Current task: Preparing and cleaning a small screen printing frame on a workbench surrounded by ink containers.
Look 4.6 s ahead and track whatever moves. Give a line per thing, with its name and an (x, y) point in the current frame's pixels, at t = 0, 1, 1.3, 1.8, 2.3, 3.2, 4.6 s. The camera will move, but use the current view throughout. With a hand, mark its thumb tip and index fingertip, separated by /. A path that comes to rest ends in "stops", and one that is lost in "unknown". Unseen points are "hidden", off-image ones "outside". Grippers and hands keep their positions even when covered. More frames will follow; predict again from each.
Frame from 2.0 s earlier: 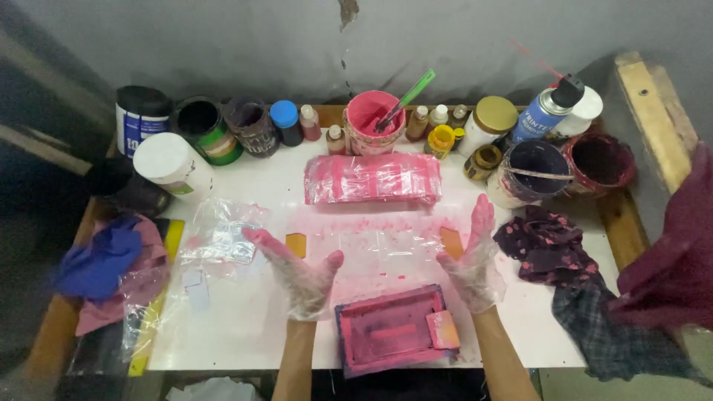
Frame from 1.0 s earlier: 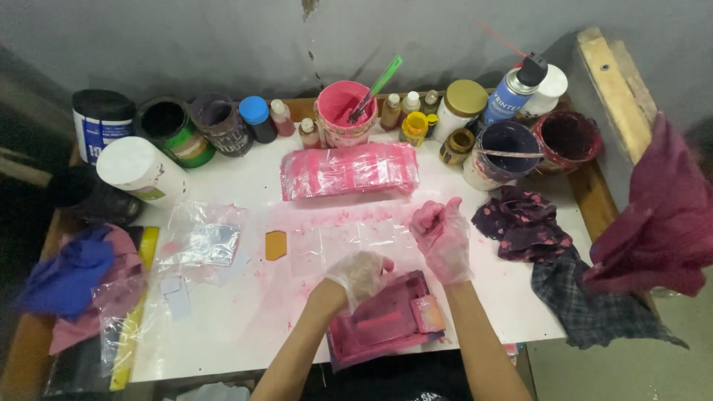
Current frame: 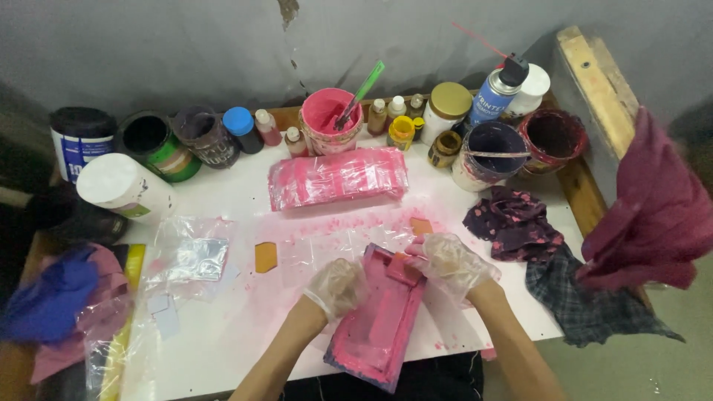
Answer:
pink-stained screen printing frame: (378, 317) (361, 255) (359, 262) (398, 254) (397, 249) stops
small pink and orange squeegee: (404, 268) (418, 210) (434, 207) (419, 213) (413, 211) (421, 208) (396, 243)
left hand: (367, 289)/(359, 289) (335, 241)/(332, 244) (302, 244)/(306, 227) (367, 241)/(363, 245) (369, 233)/(364, 234) (386, 282)/(367, 215) (379, 300)/(369, 226)
right hand: (408, 259)/(408, 252) (421, 211)/(425, 202) (434, 208)/(437, 195) (418, 214)/(426, 208) (410, 209)/(417, 203) (422, 206)/(427, 200) (391, 245)/(392, 240)

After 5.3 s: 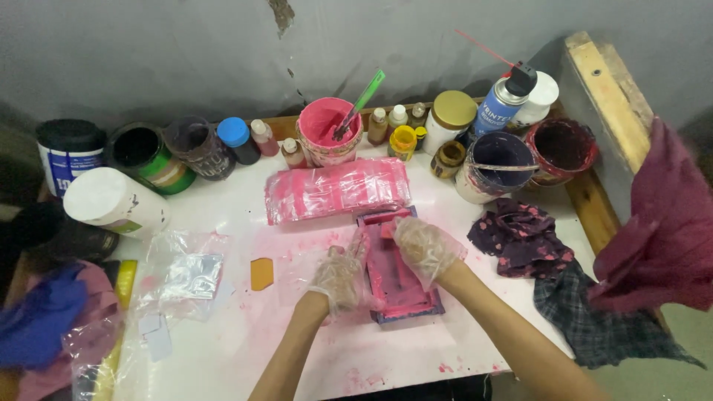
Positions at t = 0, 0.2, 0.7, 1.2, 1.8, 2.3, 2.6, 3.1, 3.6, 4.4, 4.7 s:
pink-stained screen printing frame: (399, 266) (396, 263) (398, 265) (394, 264) (396, 268) (394, 265) (397, 265) (395, 265) (395, 266) (395, 264) (413, 261)
small pink and orange squeegee: (390, 231) (393, 255) (398, 234) (398, 284) (384, 241) (403, 272) (386, 232) (397, 269) (399, 237) (364, 229) (364, 229)
left hand: (384, 314)/(366, 242) (387, 315)/(364, 237) (365, 305)/(366, 241) (375, 308)/(364, 239) (381, 315)/(365, 239) (377, 310)/(365, 241) (368, 310)/(369, 240) (381, 311)/(365, 240) (381, 310)/(367, 237) (333, 267)/(323, 258) (345, 279)/(338, 251)
right hand: (383, 235)/(384, 229) (391, 256)/(391, 249) (397, 241)/(396, 234) (395, 280)/(395, 271) (378, 248)/(378, 238) (405, 270)/(405, 259) (376, 241)/(376, 231) (391, 276)/(391, 265) (399, 233)/(398, 224) (422, 266)/(426, 270) (440, 265)/(437, 266)

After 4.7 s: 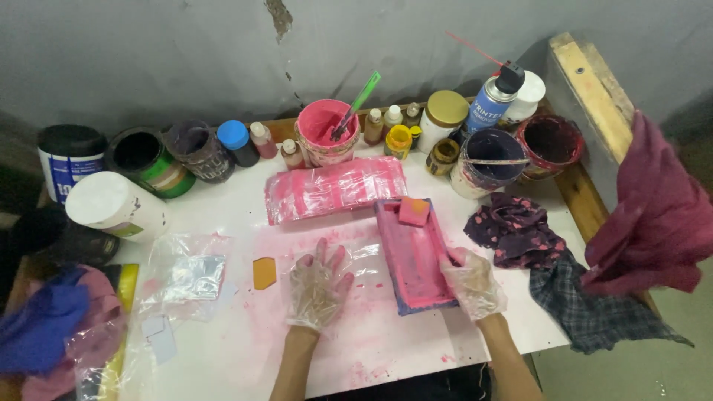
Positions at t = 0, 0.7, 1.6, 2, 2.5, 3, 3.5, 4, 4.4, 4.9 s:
pink-stained screen printing frame: (416, 255) (410, 261) (369, 270) (370, 268) stops
small pink and orange squeegee: (413, 212) (413, 212) (413, 212) (413, 212) (413, 212) (413, 212) (362, 226) (362, 222) (362, 223) (360, 247)
left hand: (350, 275)/(342, 248) (335, 274)/(332, 260) (344, 280)/(338, 261) (346, 280)/(338, 260) (346, 278)/(338, 258) (345, 277)/(336, 258) (351, 271)/(332, 236) (360, 306)/(342, 235) stops
right hand: (442, 257)/(439, 259) (439, 265)/(441, 276) (397, 270)/(410, 260) (397, 271)/(400, 268) (398, 270)/(401, 262) (394, 268)/(399, 255) (377, 214)/(386, 203) (371, 220)/(371, 209) (372, 227)/(370, 211) (374, 263)/(372, 248)

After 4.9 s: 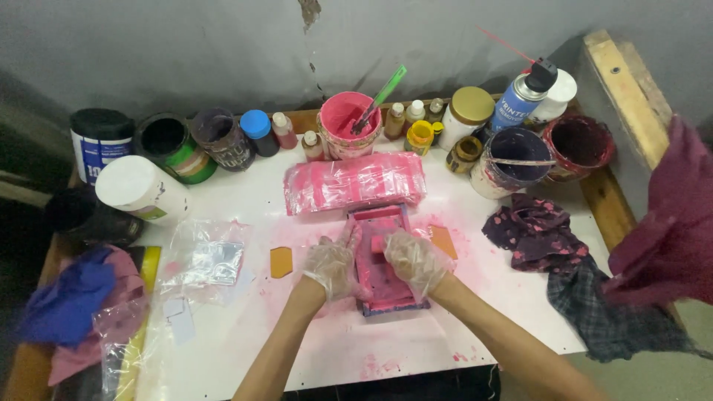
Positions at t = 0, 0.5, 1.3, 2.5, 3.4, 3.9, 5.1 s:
small pink and orange squeegee: (380, 244) (390, 261) (377, 247) (379, 265) (376, 227) (389, 289) (390, 253)
left hand: (374, 305)/(359, 232) (374, 306)/(358, 231) (373, 304)/(358, 231) (367, 291)/(359, 252) (378, 307)/(359, 230) (375, 305)/(359, 233) (374, 303)/(363, 236)
right hand: (389, 260)/(388, 245) (402, 273)/(400, 261) (378, 269)/(377, 260) (370, 273)/(370, 269) (380, 261)/(384, 257) (394, 308)/(396, 305) (391, 244)/(390, 249)

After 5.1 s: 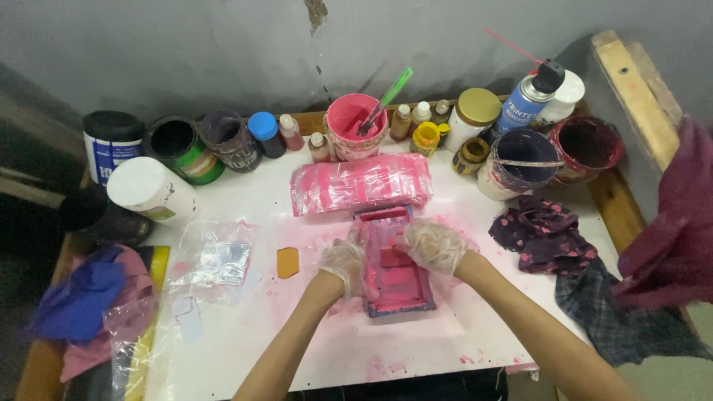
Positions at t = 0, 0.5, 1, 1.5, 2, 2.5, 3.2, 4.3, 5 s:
pink-stained screen printing frame: (393, 262) (393, 263) (393, 263) (391, 262) (392, 263) (391, 264) (394, 264) (390, 262) (428, 256)
small pink and orange squeegee: (394, 253) (392, 255) (391, 255) (385, 250) (397, 250) (393, 260) (388, 216) (357, 219) (357, 219)
left hand: (379, 302)/(367, 236) (382, 307)/(366, 233) (371, 301)/(367, 233) (380, 304)/(366, 231) (378, 306)/(365, 232) (374, 297)/(368, 236) (378, 304)/(364, 231) (331, 276)/(327, 249) (327, 278)/(321, 248)
right hand: (396, 244)/(394, 249) (391, 248)/(392, 243) (398, 263)/(397, 248) (389, 269)/(382, 259) (406, 256)/(396, 247) (401, 266)/(389, 259) (408, 220)/(392, 215) (421, 287)/(425, 286) (461, 277)/(459, 287)

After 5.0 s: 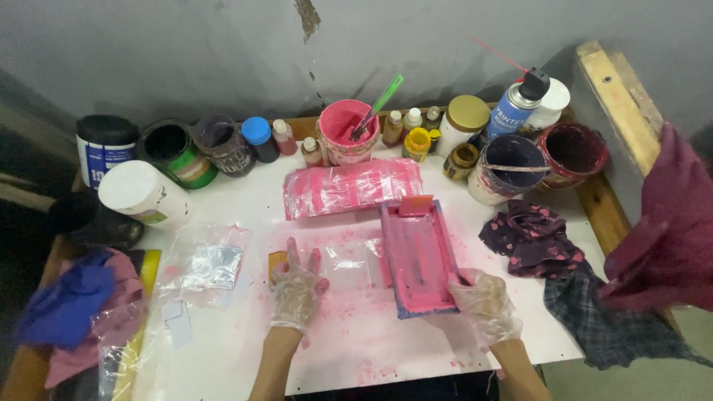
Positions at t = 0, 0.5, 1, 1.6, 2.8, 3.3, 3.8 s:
pink-stained screen printing frame: (420, 257) (458, 239) (436, 215) (398, 207) (374, 261) (352, 272) (355, 267)
left hand: (321, 280)/(315, 250) (292, 270)/(290, 248) (399, 245)/(397, 232) (407, 236)/(402, 222) (315, 258)/(311, 238) (332, 278)/(324, 262) (336, 281)/(322, 258)
right hand: (452, 278)/(451, 288) (487, 269)/(485, 267) (464, 237)/(472, 239) (435, 224)/(439, 221) (405, 276)/(407, 271) (381, 290)/(391, 309) (381, 286)/(391, 301)

